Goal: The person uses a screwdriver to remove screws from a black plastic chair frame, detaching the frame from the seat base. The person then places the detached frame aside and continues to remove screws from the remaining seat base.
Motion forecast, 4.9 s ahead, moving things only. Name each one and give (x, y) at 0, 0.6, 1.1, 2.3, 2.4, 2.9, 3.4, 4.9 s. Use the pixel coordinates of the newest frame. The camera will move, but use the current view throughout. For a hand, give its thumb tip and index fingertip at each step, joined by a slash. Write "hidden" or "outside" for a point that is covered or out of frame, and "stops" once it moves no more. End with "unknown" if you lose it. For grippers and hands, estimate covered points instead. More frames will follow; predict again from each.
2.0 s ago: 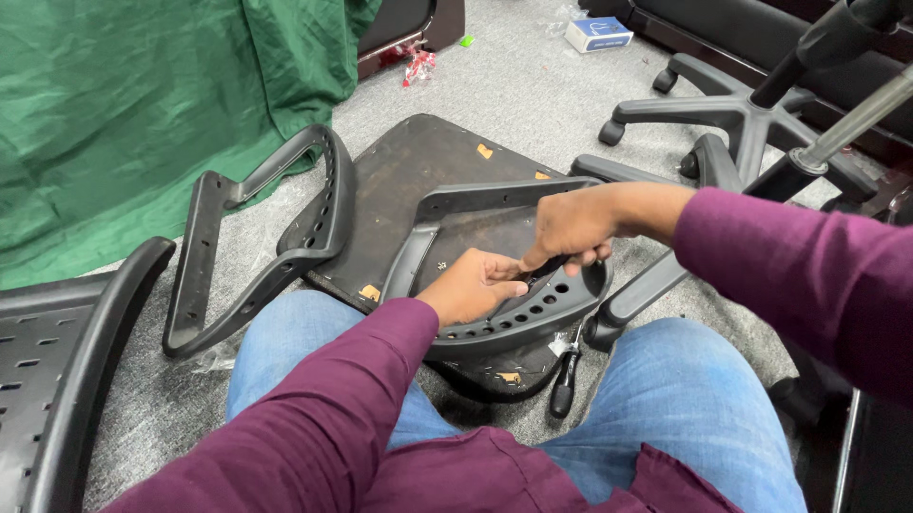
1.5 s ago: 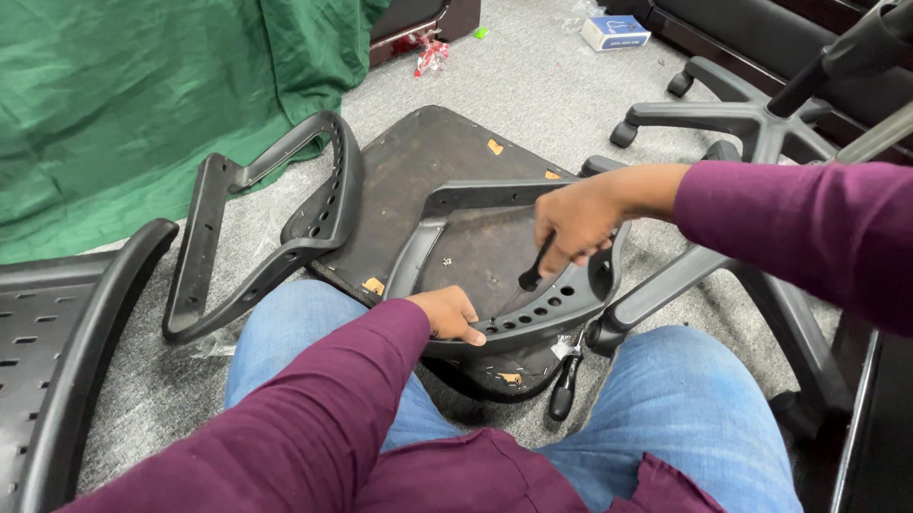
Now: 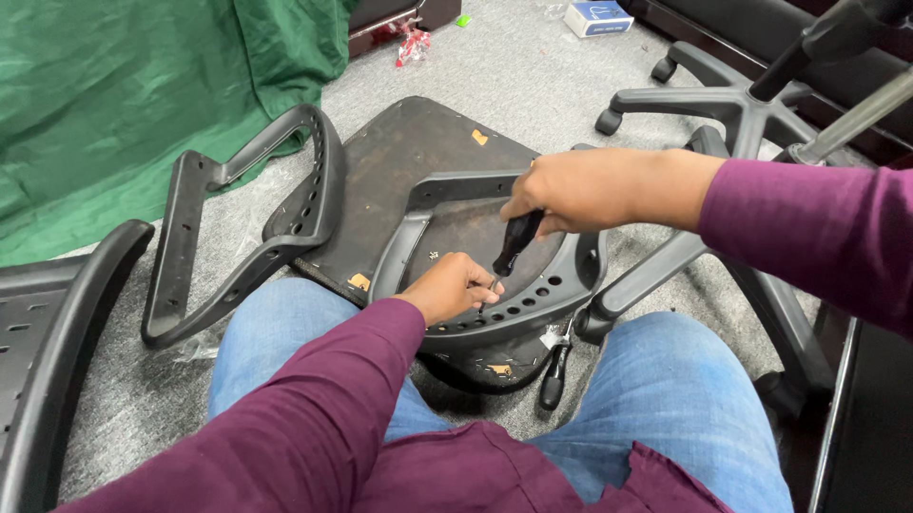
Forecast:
black-handled screwdriver: (508, 259) (508, 258) (507, 256) (498, 260) (496, 257) (499, 252) (504, 256) (546, 278)
left hand: (494, 298)/(500, 293) (497, 294)/(487, 300) (497, 292)/(492, 293) (494, 293)/(494, 287) (496, 291)/(495, 287) (499, 290)/(495, 287) (493, 292)/(493, 285) (466, 306)/(478, 306)
right hand: (530, 248)/(516, 223) (519, 244)/(495, 224) (541, 227)/(514, 219) (507, 238)/(503, 207) (503, 232)/(498, 202) (505, 221)/(497, 190) (504, 223)/(539, 202) (568, 269)/(588, 275)

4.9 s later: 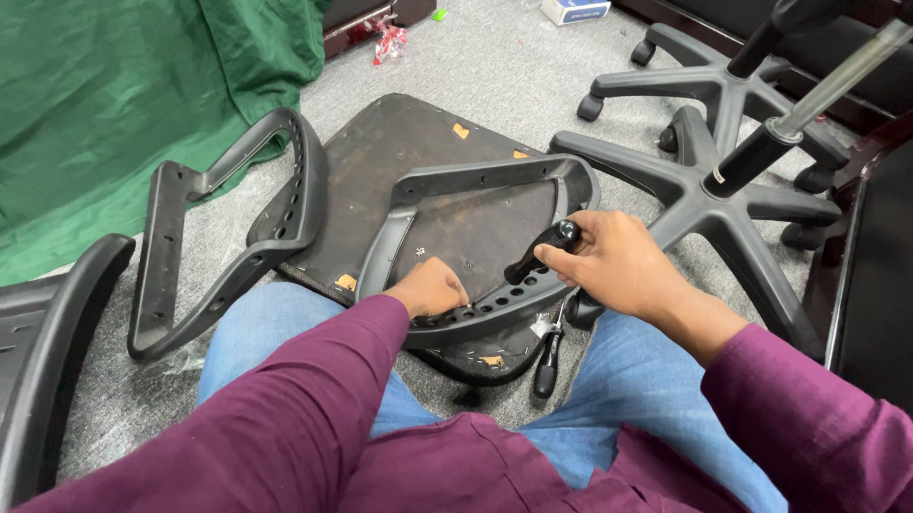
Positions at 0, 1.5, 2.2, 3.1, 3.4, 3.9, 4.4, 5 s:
black-handled screwdriver: (524, 266) (524, 265) (504, 252) (497, 243) (495, 244) (493, 244) (492, 244) (517, 236)
left hand: (452, 300)/(465, 300) (447, 288)/(463, 297) (441, 297)/(458, 305) (482, 286)/(478, 284) (487, 281)/(480, 281) (488, 280)/(481, 279) (482, 284)/(476, 278) (463, 314)/(461, 304)
right hand: (543, 256)/(564, 261) (546, 246)/(564, 257) (520, 242)/(518, 224) (504, 221)/(505, 184) (502, 220)/(492, 185) (500, 220)/(495, 182) (493, 221)/(498, 182) (527, 217)/(538, 184)

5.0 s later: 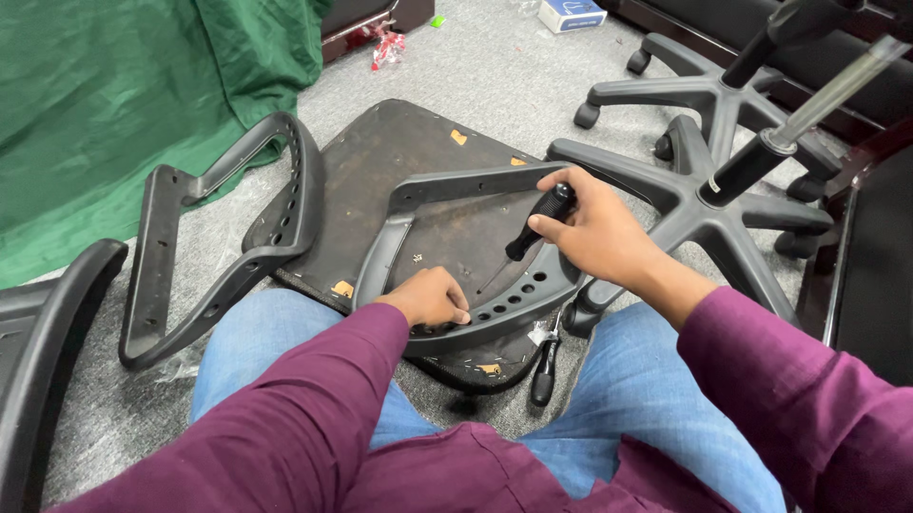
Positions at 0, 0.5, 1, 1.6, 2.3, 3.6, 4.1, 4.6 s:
black-handled screwdriver: (522, 244) (555, 303) (549, 304) (544, 300) (544, 298) stops
right hand: (533, 224)/(544, 192) (583, 299)/(593, 289) (570, 301)/(577, 292) (564, 297)/(572, 292) (564, 296)/(571, 292) (561, 296)/(567, 291) stops

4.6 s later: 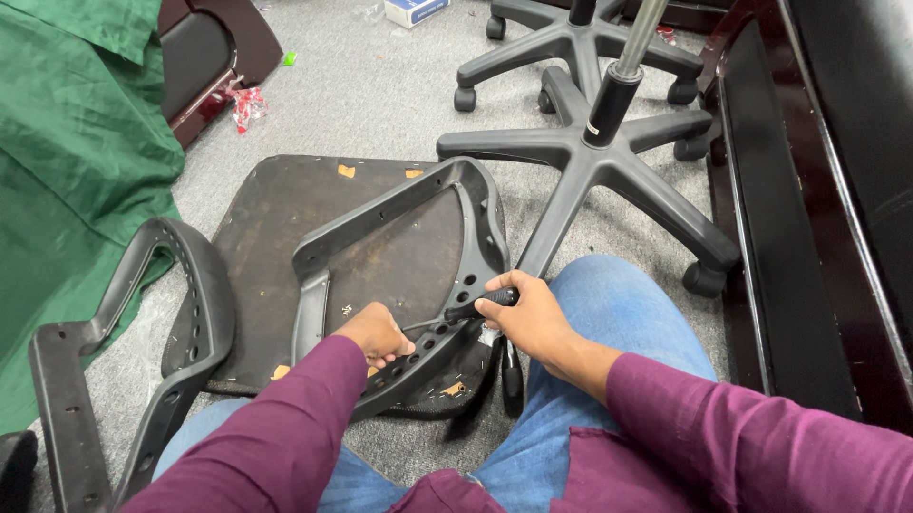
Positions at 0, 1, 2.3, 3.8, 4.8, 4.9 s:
black-handled screwdriver: (464, 311) (454, 310) (435, 321) (425, 319) (491, 300) (492, 304)
left hand: (412, 350)/(402, 354) (385, 304)/(411, 346) (387, 303)/(411, 346) (389, 305)/(412, 348) (415, 352)/(404, 355) (415, 352)/(403, 356)
right hand: (479, 305)/(488, 292) (467, 292)/(478, 252) (425, 287)/(469, 284) (429, 307)/(434, 289) (512, 295)/(515, 283) (511, 302)/(516, 289)

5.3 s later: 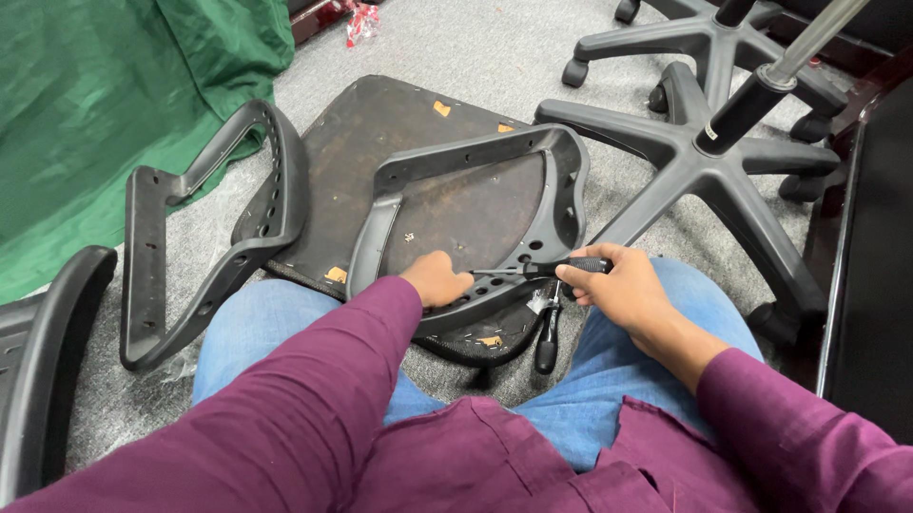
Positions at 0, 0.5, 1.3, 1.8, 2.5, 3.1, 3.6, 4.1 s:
black-handled screwdriver: (542, 269) (537, 268) (580, 240) (612, 217) (597, 216) (592, 227) (593, 233) (575, 251)
black plastic armrest frame with holes: (482, 295) (482, 290) (483, 294) (476, 279) (403, 293) (397, 283) (385, 277) (364, 267)
left hand: (468, 279)/(445, 276) (413, 239)/(413, 236) (387, 268)/(361, 258) (359, 261)/(346, 248) (335, 213)/(357, 174) (455, 222)/(440, 192) (499, 296)/(516, 283) (487, 325)/(475, 303)
right hand: (561, 270)/(568, 262) (555, 275)/(562, 267) (612, 227)/(612, 230) (637, 211)/(654, 204) (618, 210)/(639, 195) (604, 219)/(624, 205) (609, 221)/(630, 206) (578, 250)/(594, 230)

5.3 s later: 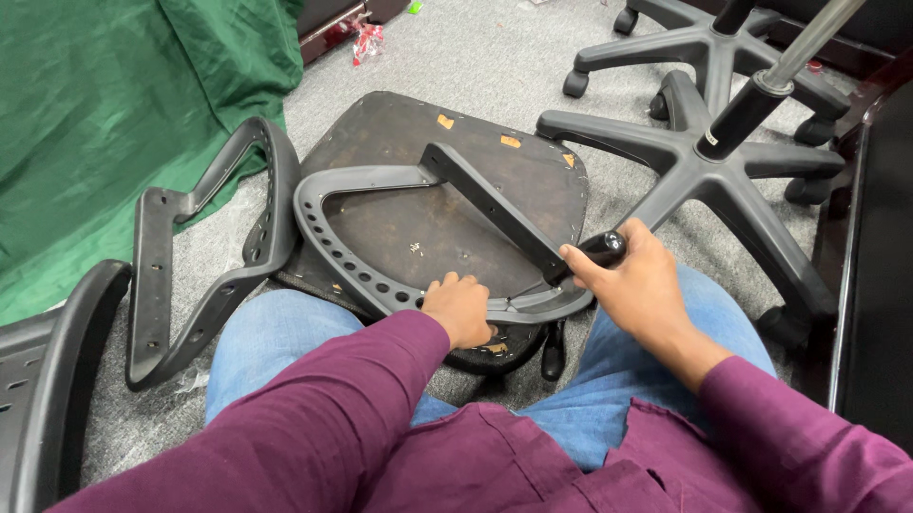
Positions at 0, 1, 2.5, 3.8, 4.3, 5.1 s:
black-handled screwdriver: (571, 262) (619, 262) (663, 176) (677, 124) (658, 166) (575, 204)
black plastic armrest frame with holes: (365, 281) (548, 1) stops
left hand: (492, 334)/(477, 308) (516, 288)/(524, 256) (573, 245)/(587, 213) (596, 205)/(605, 191) (628, 219)/(620, 194) (545, 251)/(545, 247)
right hand: (568, 254)/(600, 260) (638, 254)/(629, 270) (685, 172)/(699, 174) (684, 128)/(680, 114) (677, 172)/(678, 169) (578, 194)/(610, 190)

